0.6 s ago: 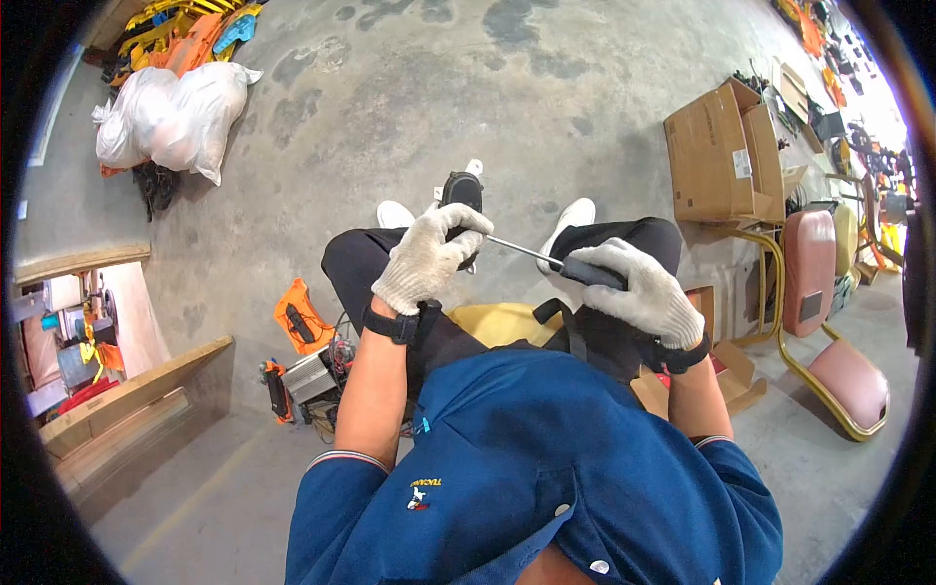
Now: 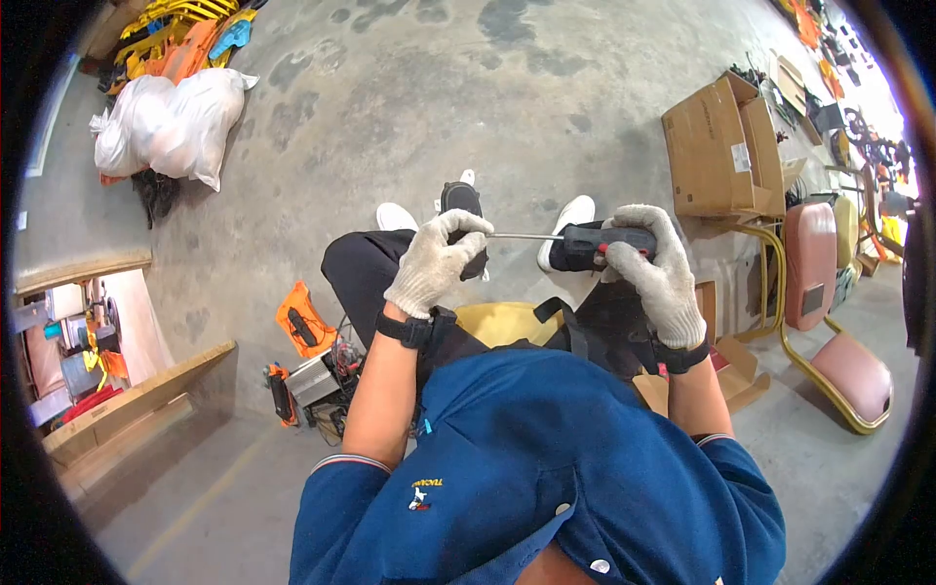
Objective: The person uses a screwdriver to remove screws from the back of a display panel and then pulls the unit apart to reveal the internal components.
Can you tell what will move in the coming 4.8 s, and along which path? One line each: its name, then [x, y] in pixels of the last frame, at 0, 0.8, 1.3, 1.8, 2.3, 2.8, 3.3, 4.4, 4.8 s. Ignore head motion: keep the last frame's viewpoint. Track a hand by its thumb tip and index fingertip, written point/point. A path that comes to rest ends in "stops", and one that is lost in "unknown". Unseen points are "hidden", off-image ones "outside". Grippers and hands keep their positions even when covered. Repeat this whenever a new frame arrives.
black and red screwdriver: [578, 238] [586, 217] [575, 216] [575, 216] [575, 216] [577, 223] [577, 228] stops
left hand: [483, 237]/[488, 233] [478, 234]/[452, 178] [480, 231]/[470, 204] [484, 235]/[471, 209] [481, 235]/[474, 206] [479, 242]/[462, 194] stops

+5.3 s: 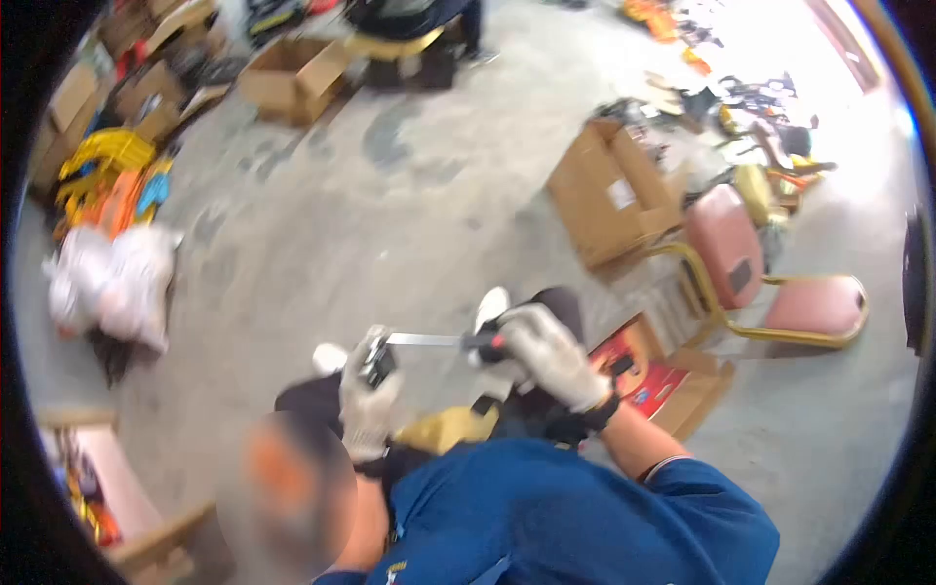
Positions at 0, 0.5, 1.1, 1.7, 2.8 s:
black oval display unit with metal bracket: [379, 361] [393, 354] [400, 351] [429, 341] [426, 346]
black and red screwdriver: [471, 342] [485, 344] [495, 345] [526, 340] [524, 338]
left hand: [397, 374]/[380, 334] [405, 370]/[388, 333] [417, 360]/[404, 334] [443, 352]/[432, 320] [442, 354]/[432, 325]
right hand: [506, 338]/[505, 326] [512, 355]/[516, 325] [519, 368]/[519, 334] [543, 362]/[546, 328] [541, 357]/[540, 327]

